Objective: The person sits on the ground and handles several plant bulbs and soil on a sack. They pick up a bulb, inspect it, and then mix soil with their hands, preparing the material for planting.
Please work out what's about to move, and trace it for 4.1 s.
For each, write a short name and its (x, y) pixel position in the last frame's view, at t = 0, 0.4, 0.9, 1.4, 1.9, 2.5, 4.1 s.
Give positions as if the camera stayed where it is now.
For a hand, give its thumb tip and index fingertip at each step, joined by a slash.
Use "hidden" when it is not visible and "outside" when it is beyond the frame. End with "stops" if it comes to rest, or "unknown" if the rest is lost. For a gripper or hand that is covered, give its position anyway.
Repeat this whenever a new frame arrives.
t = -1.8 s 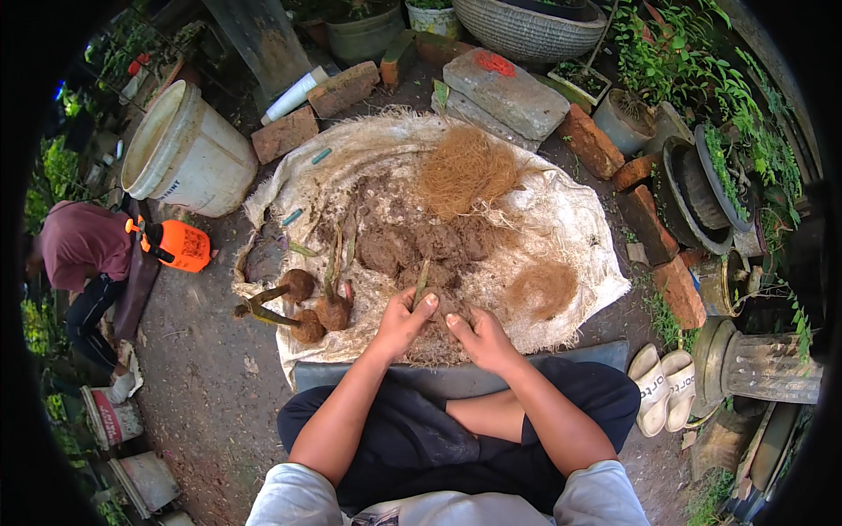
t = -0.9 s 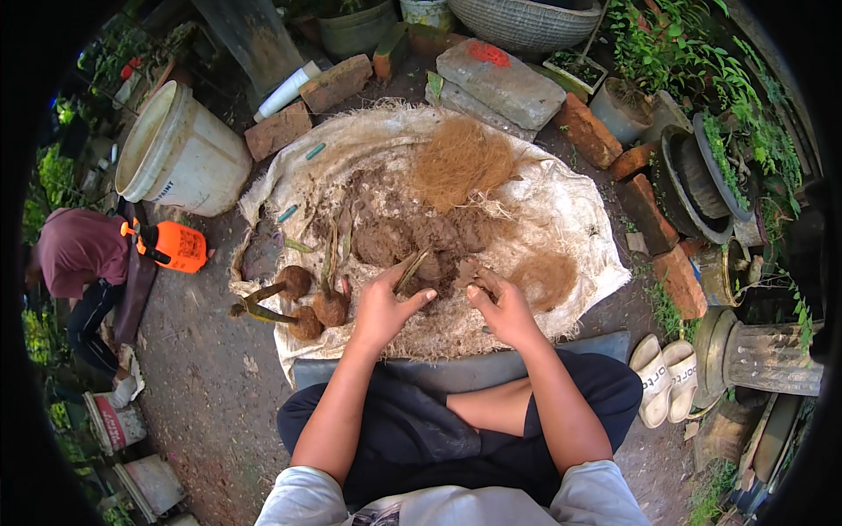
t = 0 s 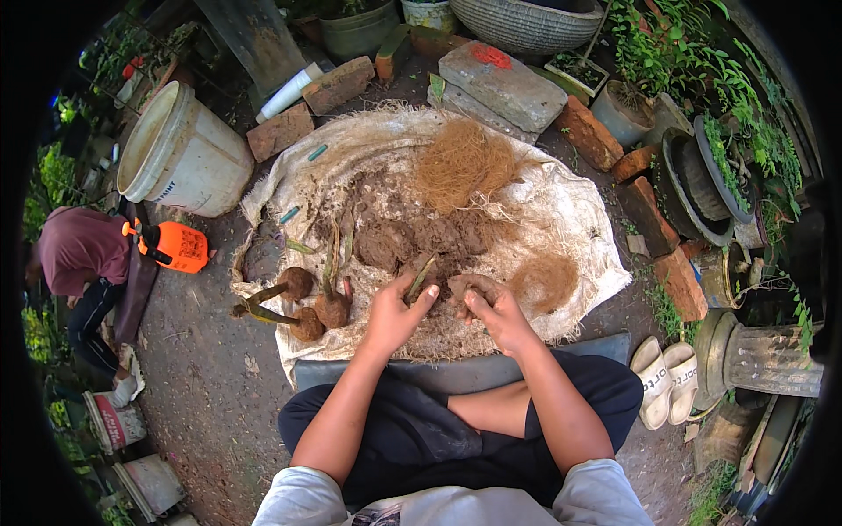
green plant stem cutting: (420, 279) (424, 283) (433, 288) (435, 289) (430, 290) (433, 291) (400, 266)
small clump of wet soil: (468, 288) (456, 297) (454, 301) (454, 301) (450, 297) (457, 299) (461, 290)
left hand: (434, 289)/(429, 279) (437, 293)/(433, 286) (442, 298)/(436, 294) (443, 302)/(439, 297) (442, 296)/(439, 293) (436, 297)/(430, 297) (393, 266)/(411, 266)
right hand: (466, 291)/(454, 283) (461, 294)/(453, 278) (452, 301)/(454, 299) (448, 304)/(449, 310) (453, 302)/(455, 297) (444, 304)/(450, 297) (464, 288)/(462, 279)

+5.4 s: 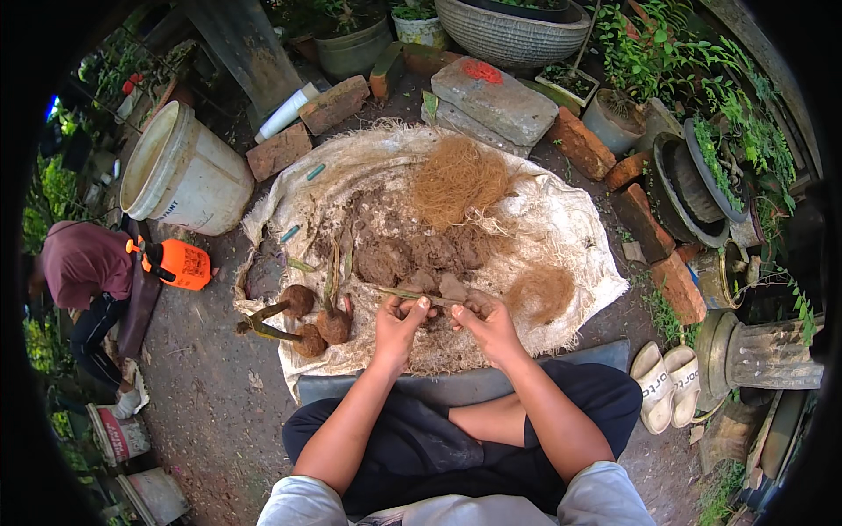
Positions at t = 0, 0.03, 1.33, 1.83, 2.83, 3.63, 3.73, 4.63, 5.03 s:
left hand: (423, 298)/(420, 293) (423, 298)/(420, 293) (430, 314)/(425, 313) (430, 312)/(426, 309) (430, 306)/(430, 300) (433, 313)/(431, 310) (436, 317)/(433, 312) (434, 316)/(428, 309) (429, 306)/(426, 304)
right hand: (453, 309)/(450, 300) (452, 309)/(449, 300) (444, 317)/(440, 315) (437, 326)/(446, 307) (449, 313)/(442, 304) (451, 311)/(445, 308) (452, 311)/(444, 308) (439, 325)/(433, 319) (438, 324)/(442, 303)

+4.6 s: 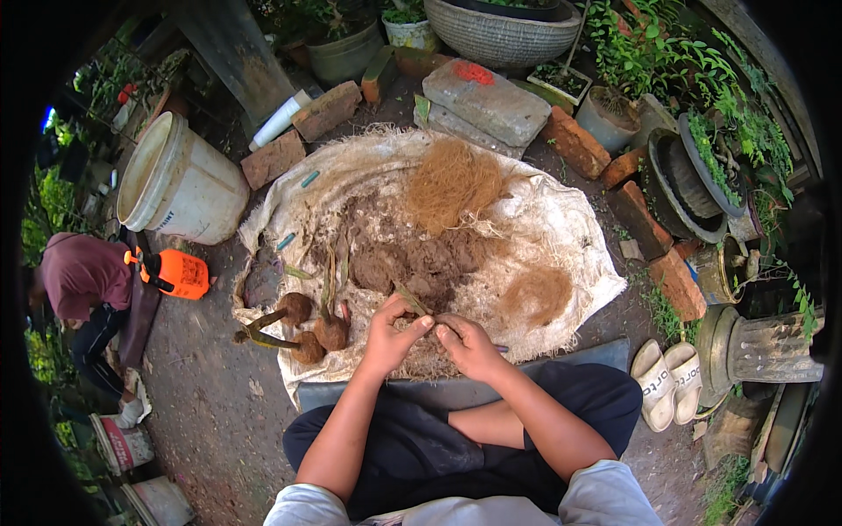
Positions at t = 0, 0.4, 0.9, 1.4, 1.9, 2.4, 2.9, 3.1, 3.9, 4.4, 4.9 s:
green plant stem cutting: (417, 305) (408, 305) (403, 299) (404, 294) (411, 306) (388, 303) (309, 285) (319, 282) (398, 289) (403, 285) (431, 298)
lump of wet soil: hidden hidden hidden hidden hidden hidden hidden hidden hidden (491, 295) (459, 307)
left hand: (430, 321)/(424, 314) (425, 311)/(422, 309) (415, 300)/(418, 302) (414, 301)/(421, 301) (420, 306)/(424, 305) (392, 313)/(411, 307) (313, 299)/(339, 304) (338, 295)/(344, 269) (404, 310)/(387, 275) (417, 297)/(425, 289) (444, 314)/(441, 300)
right hand: (435, 330)/(430, 324) (435, 329)/(438, 308) (441, 328)/(435, 303) (436, 335)/(429, 312) (445, 330)/(448, 310) (431, 368)/(433, 343) (458, 332)/(459, 308) (446, 312)/(451, 278) (439, 302)/(439, 277) (489, 293)/(487, 283) (454, 309)/(456, 292)

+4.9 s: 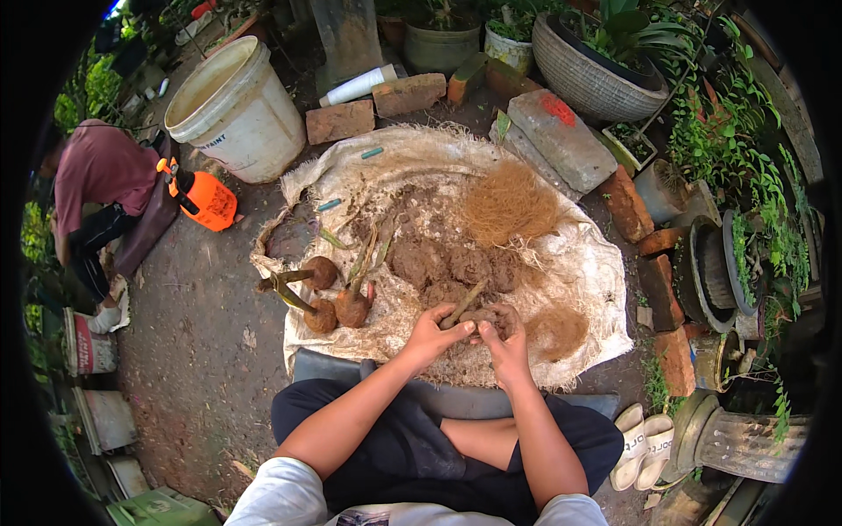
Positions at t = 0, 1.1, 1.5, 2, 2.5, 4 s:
green plant stem cutting: (463, 305) (466, 305) (462, 309) (461, 308) (453, 300) (415, 263)
lump of wet soil: (487, 322) (482, 326) (481, 325) (477, 326) (465, 322) (497, 325)
left hand: (473, 324)/(471, 310) (465, 325)/(454, 320) (463, 321)/(451, 322) (464, 319)/(449, 327) (454, 312)/(444, 314) (416, 271)/(424, 280)
right hand: (482, 322)/(487, 307) (472, 327)/(481, 319) (468, 325)/(474, 315) (469, 328)/(471, 324) (467, 327)/(472, 326) (490, 316)/(489, 321)

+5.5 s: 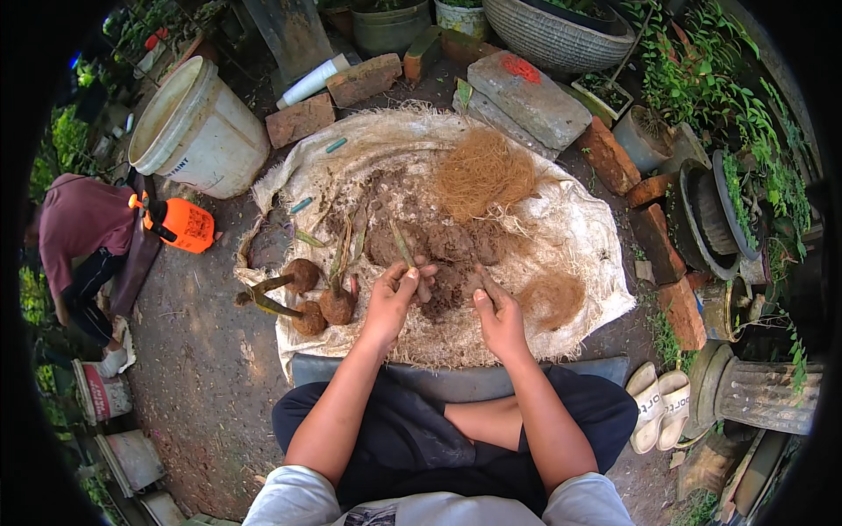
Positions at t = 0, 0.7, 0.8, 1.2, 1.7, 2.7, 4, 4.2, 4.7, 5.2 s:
green plant stem cutting: (407, 255) (405, 259) (405, 258) (407, 260) (413, 269) (418, 275) (426, 288) (429, 289) (415, 275) (479, 305)
lump of wet soil: (483, 284) (476, 289) (473, 292) (475, 295) (473, 293) (450, 300) (461, 298) (465, 297) hidden hidden
left hand: (414, 267)/(424, 260) (414, 270)/(426, 264) (414, 270)/(425, 263) (424, 275)/(428, 264) (428, 279)/(431, 266) (426, 279)/(433, 274) (445, 298)/(447, 285) (450, 302)/(453, 287) (430, 287)/(446, 280) (459, 320)/(449, 324)
right hand: (476, 292)/(477, 269) (466, 297)/(475, 268) (461, 301)/(469, 276) (472, 291)/(471, 284) (475, 293)/(469, 288) (442, 323)/(452, 291) (458, 309)/(464, 279) (464, 304)/(465, 287) (444, 319)/(441, 293) (482, 290)/(484, 273)

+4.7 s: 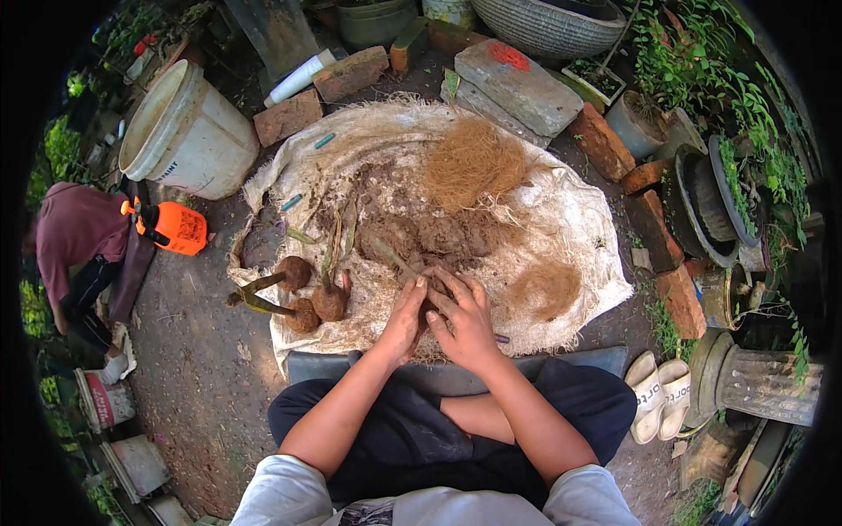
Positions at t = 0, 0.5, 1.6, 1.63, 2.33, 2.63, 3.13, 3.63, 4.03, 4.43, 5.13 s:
green plant stem cutting: (405, 268) (471, 297) (457, 261) (460, 258) (452, 274) (442, 280) (434, 279) (424, 270) (423, 269) (415, 289) (409, 273)
lump of wet soil: hidden hidden (441, 286) (444, 285) (447, 293) (448, 297) (450, 303) (448, 305) (449, 307) (447, 301) (438, 289)
left hand: (420, 280)/(438, 273) (451, 313)/(441, 317) (447, 298)/(436, 271) (449, 300)/(438, 271) (433, 288)/(434, 275) (441, 296)/(437, 286) (438, 294)/(435, 287) (429, 286)/(435, 284) (430, 287)/(438, 285) (431, 285)/(431, 280) (425, 279)/(436, 277)
right hand: (436, 313)/(432, 286) (475, 282)/(476, 265) (457, 285)/(450, 279) (459, 284)/(451, 277) (448, 295)/(455, 300) (446, 303)/(456, 302) (431, 316)/(448, 285) (430, 315)/(441, 288) (434, 312)/(444, 303) (438, 307)/(450, 275) (442, 303)/(443, 276)

